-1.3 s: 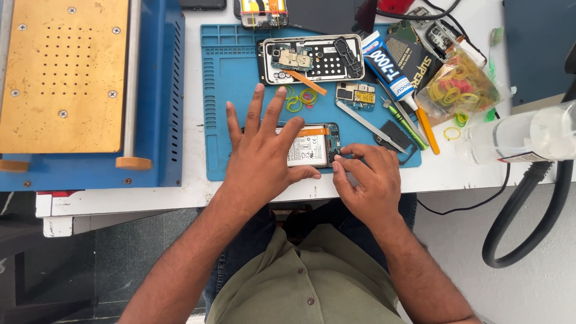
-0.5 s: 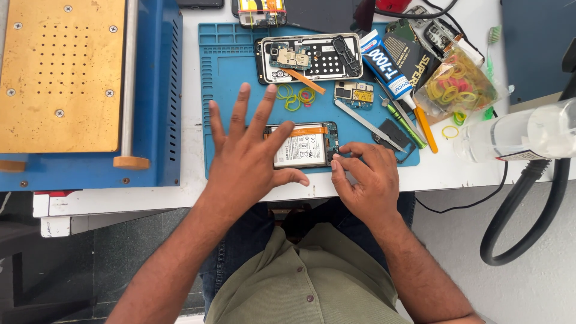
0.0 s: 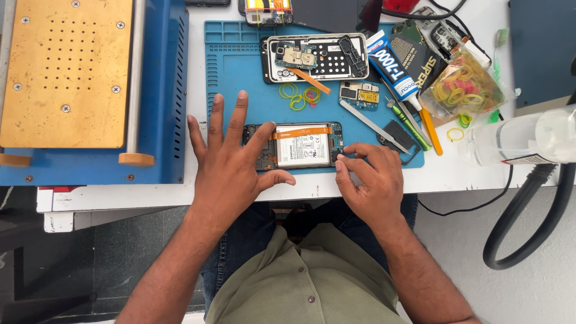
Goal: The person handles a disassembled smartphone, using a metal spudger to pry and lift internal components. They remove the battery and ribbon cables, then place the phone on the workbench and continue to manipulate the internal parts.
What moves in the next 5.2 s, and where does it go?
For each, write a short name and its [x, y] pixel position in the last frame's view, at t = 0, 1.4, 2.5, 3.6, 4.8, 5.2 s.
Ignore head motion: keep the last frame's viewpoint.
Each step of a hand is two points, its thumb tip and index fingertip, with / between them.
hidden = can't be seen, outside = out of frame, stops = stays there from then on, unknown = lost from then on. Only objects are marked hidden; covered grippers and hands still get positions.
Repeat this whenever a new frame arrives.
right hand: [337, 164]/[340, 161] [352, 162]/[346, 151] [328, 172]/[336, 143] [338, 169]/[341, 142] [325, 193]/[339, 146] [320, 188]/[339, 143]

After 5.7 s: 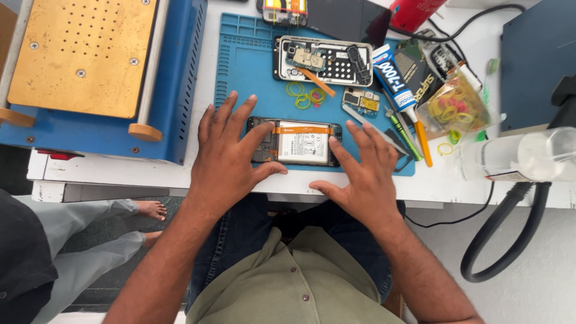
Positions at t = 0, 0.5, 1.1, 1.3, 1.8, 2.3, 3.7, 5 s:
left hand: [286, 177]/[269, 128] [284, 173]/[268, 123] [283, 169]/[270, 120] [283, 171]/[268, 119] [286, 165]/[267, 107] [288, 173]/[267, 106] [284, 181]/[269, 122] [284, 178]/[269, 123]
right hand: [311, 186]/[332, 142] [309, 185]/[331, 142] [308, 181]/[332, 140] [309, 179]/[333, 139] [312, 173]/[340, 131] [314, 174]/[341, 135] [319, 168]/[338, 134] [316, 159]/[328, 123]

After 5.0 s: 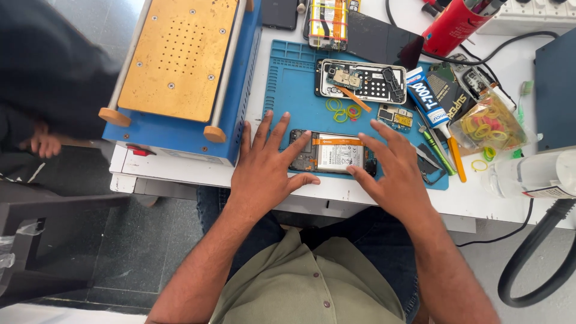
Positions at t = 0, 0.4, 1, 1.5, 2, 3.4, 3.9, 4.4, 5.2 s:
left hand: [319, 187]/[306, 135] [319, 178]/[307, 135] [317, 177]/[301, 126] [316, 178]/[303, 135] [317, 179]/[307, 138] [314, 179]/[302, 137] [315, 180]/[301, 134] [312, 179]/[298, 128] [310, 176]/[295, 131]
right hand: [350, 170]/[362, 137] [320, 172]/[334, 137] [348, 185]/[365, 143] [352, 185]/[370, 155] [350, 185]/[369, 158] [350, 185]/[369, 158] [351, 183]/[370, 157] stops

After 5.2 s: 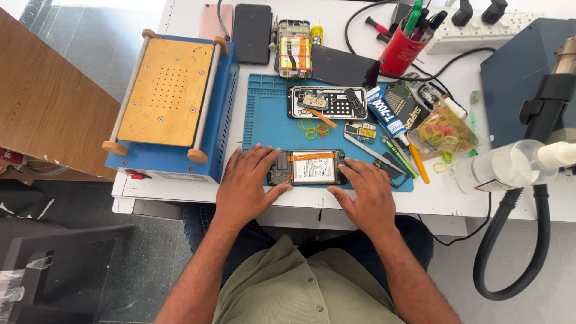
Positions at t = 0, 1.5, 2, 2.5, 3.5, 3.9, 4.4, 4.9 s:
silver metal tweezers: [373, 153] [373, 153] [371, 155] [386, 147] [361, 160] [357, 159] stops
right hand: [329, 189]/[342, 167] [360, 176]/[362, 162] [376, 163]/[378, 159] [389, 156]/[382, 156] [364, 167]/[364, 159] [367, 164]/[368, 156] [388, 136]/[389, 129] [341, 101]/[343, 99]

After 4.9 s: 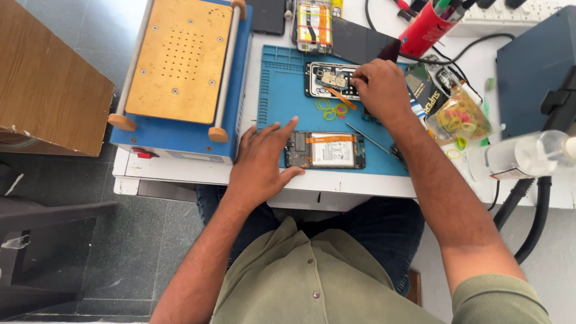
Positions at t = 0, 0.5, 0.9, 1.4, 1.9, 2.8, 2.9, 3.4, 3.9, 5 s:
tiny black phone component: [352, 79] [350, 102] [330, 125] [306, 130] [294, 132] [294, 130] [293, 130] [293, 130] [293, 131] hidden
left hand: [304, 176]/[293, 119] [303, 177]/[295, 123] [303, 174]/[291, 125] [304, 174]/[290, 132] stops
right hand: [354, 80]/[356, 79] [353, 101]/[353, 95] [338, 128]/[332, 122] [312, 133]/[306, 126] [301, 131]/[297, 131] [298, 133]/[299, 130] [298, 133]/[298, 131] [296, 133]/[299, 129] [299, 133]/[300, 131] [333, 253]/[321, 262]

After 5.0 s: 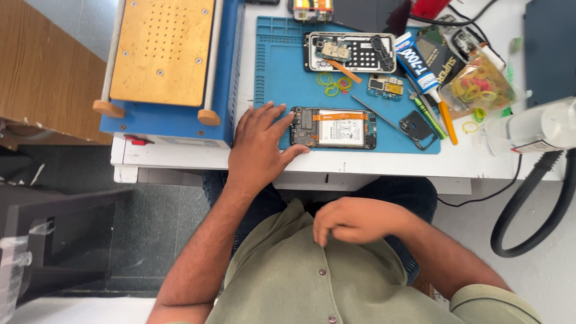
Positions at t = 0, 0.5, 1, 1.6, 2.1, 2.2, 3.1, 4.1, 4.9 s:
left hand: [308, 152]/[290, 114] [314, 148]/[288, 113] [314, 145]/[289, 114] [313, 145]/[289, 115] [313, 145]/[289, 115] [312, 145]/[288, 114] [309, 142]/[288, 111] [306, 139]/[288, 112] [304, 141]/[288, 114]
right hand: [340, 234]/[328, 244] [300, 160]/[296, 149] [306, 140]/[293, 127] [294, 139]/[280, 122] [283, 151]/[276, 127] [278, 164]/[277, 137] [336, 215]/[323, 207] [285, 170]/[282, 148] [288, 174]/[284, 148]

